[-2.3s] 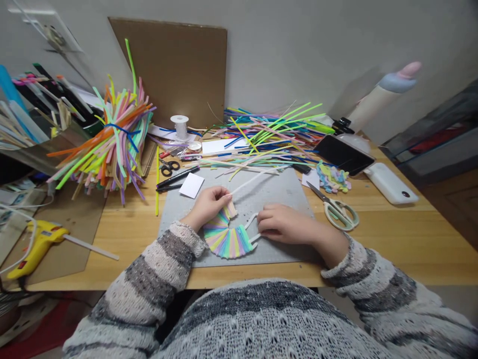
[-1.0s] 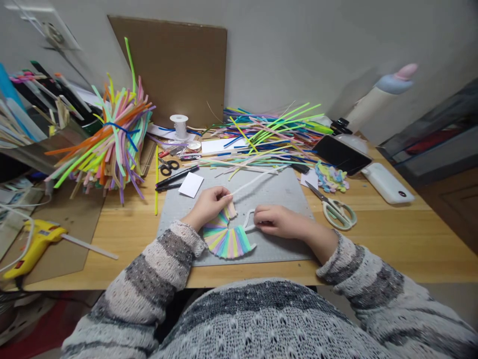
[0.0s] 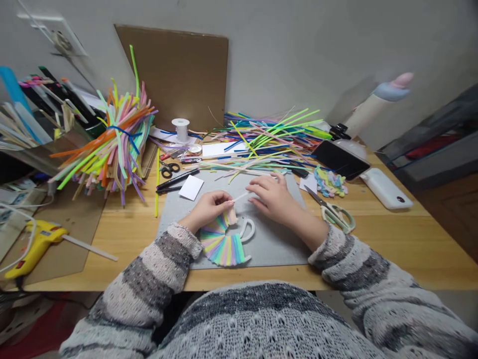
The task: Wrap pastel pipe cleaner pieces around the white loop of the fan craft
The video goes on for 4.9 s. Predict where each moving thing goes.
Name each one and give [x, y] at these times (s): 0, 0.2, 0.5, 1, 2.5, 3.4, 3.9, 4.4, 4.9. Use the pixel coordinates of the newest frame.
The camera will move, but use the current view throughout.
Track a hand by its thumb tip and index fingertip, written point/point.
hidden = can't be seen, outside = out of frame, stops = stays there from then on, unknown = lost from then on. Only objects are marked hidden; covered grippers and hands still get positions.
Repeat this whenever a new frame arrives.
pastel pipe cleaner fan craft with white loop: [223, 246] [221, 246] [222, 250] [221, 254] [221, 257] [222, 259] [223, 259] [221, 253] [221, 252]
right hand: [253, 198]/[248, 193] [251, 196]/[245, 193] [252, 199]/[245, 197] [246, 206]/[242, 204] [240, 210]/[239, 213] [239, 213]/[240, 218] [239, 211]/[239, 213] [291, 193]/[288, 193] [313, 187]/[296, 173]

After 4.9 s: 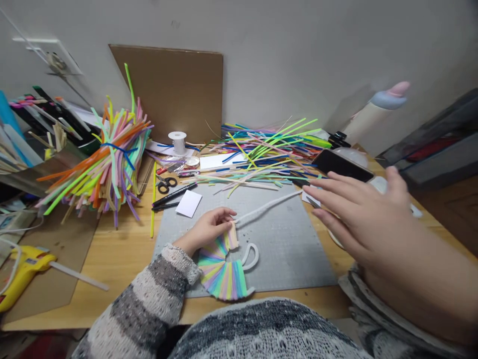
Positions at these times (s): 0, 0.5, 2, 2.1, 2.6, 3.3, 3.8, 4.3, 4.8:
left hand: [234, 224]/[237, 216] [232, 224]/[235, 216] [233, 228]/[233, 229] [233, 226]/[233, 228] [227, 213]/[233, 219] [219, 200]/[232, 215] [180, 185]/[213, 186] [200, 190]/[217, 190] [220, 204]/[224, 207]
right hand: [320, 210]/[300, 192] [297, 215]/[298, 218] [294, 198]/[280, 190] [281, 201]/[267, 194] [264, 211]/[255, 207] stops

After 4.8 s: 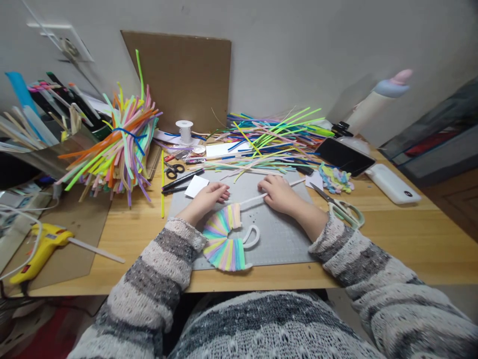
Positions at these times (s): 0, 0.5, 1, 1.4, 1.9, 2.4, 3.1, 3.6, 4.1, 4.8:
pastel pipe cleaner fan craft with white loop: [222, 248] [221, 249] [228, 245] [226, 246] [228, 245] [228, 246] [228, 245] [229, 236] [232, 236] [243, 232]
mint green pipe cleaner: hidden hidden hidden hidden hidden hidden [330, 106] [275, 225] [259, 215] [281, 208]
left hand: [227, 186]/[230, 190] [231, 194]/[233, 193] [240, 201]/[240, 202] [239, 203]/[239, 205] [239, 202]/[238, 205] [239, 202]/[239, 206] [238, 202]/[238, 205] [235, 193]/[234, 194] [236, 193]/[234, 196] [233, 194]/[232, 192]
right hand: [268, 195]/[259, 191] [246, 204]/[243, 203] [248, 199]/[247, 199] [281, 190]/[276, 188] [268, 157]/[259, 158] [264, 160]/[263, 163] [284, 110]/[283, 116] [247, 208]/[249, 211] [235, 199]/[236, 204] [243, 196]/[237, 200]

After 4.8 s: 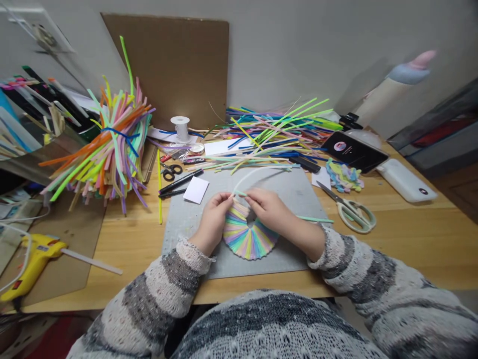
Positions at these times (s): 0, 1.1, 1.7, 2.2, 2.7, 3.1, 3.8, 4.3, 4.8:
pastel pipe cleaner fan craft with white loop: [246, 239] [249, 240] [247, 239] [248, 240] [249, 241] [248, 242] [250, 243] [251, 247] [252, 254]
left hand: [235, 197]/[233, 195] [230, 195]/[226, 192] [241, 199]/[239, 198] [240, 198]/[238, 199] [242, 200]/[238, 199] [240, 198]/[237, 200] [243, 201]/[239, 201] [242, 201]/[238, 203] [246, 206]/[239, 206]
right hand: [245, 200]/[239, 203] [248, 197]/[242, 200] [246, 205]/[247, 207] [245, 205]/[244, 207] [245, 205]/[243, 207] [245, 206]/[243, 207] [243, 203]/[241, 205] [242, 206]/[242, 207] [241, 210]/[243, 208]

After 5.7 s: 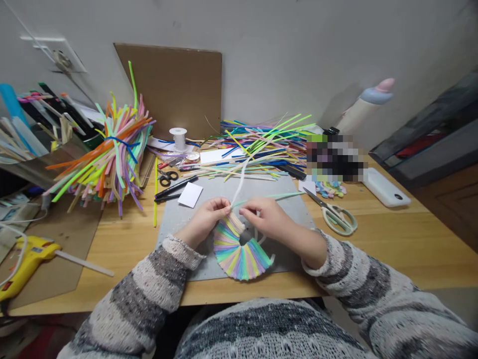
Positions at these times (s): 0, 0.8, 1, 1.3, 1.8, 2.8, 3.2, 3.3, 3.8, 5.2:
mint green pipe cleaner: [275, 197] [228, 182] [225, 183] [214, 184] [208, 181] [212, 188] [212, 187] [212, 187] [211, 186] [214, 142]
right hand: [241, 210]/[240, 215] [240, 220]/[232, 223] [239, 219]/[231, 220] [238, 216]/[236, 220] [237, 212]/[239, 219] [237, 213]/[242, 214] stops

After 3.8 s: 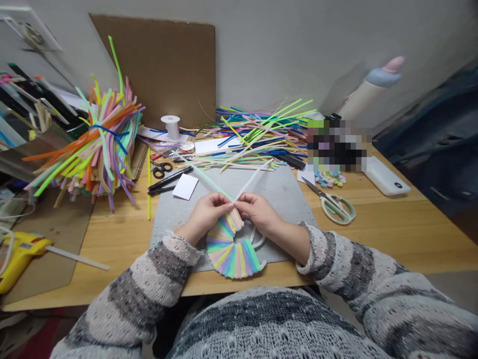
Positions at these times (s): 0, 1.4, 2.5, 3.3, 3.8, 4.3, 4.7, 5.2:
pastel pipe cleaner fan craft with white loop: [229, 254] [230, 254] [232, 254] [233, 257] [230, 254] [224, 245] [225, 256] [224, 258]
mint green pipe cleaner: [205, 177] [207, 129] [265, 278] [264, 280] [270, 276] [274, 248] [272, 252] [271, 253]
left hand: [236, 205]/[230, 207] [234, 200]/[231, 204] [235, 204]/[228, 206] [235, 206]/[230, 208] [231, 202]/[226, 206] [222, 195]/[220, 201] [227, 203]/[226, 207] [227, 203]/[229, 204]
right hand: [232, 203]/[238, 207] [232, 202]/[238, 207] [227, 206]/[236, 207] [227, 207]/[238, 204] [235, 205]/[237, 200] [239, 210]/[233, 212] [202, 188]/[197, 180] [183, 180]/[186, 176]

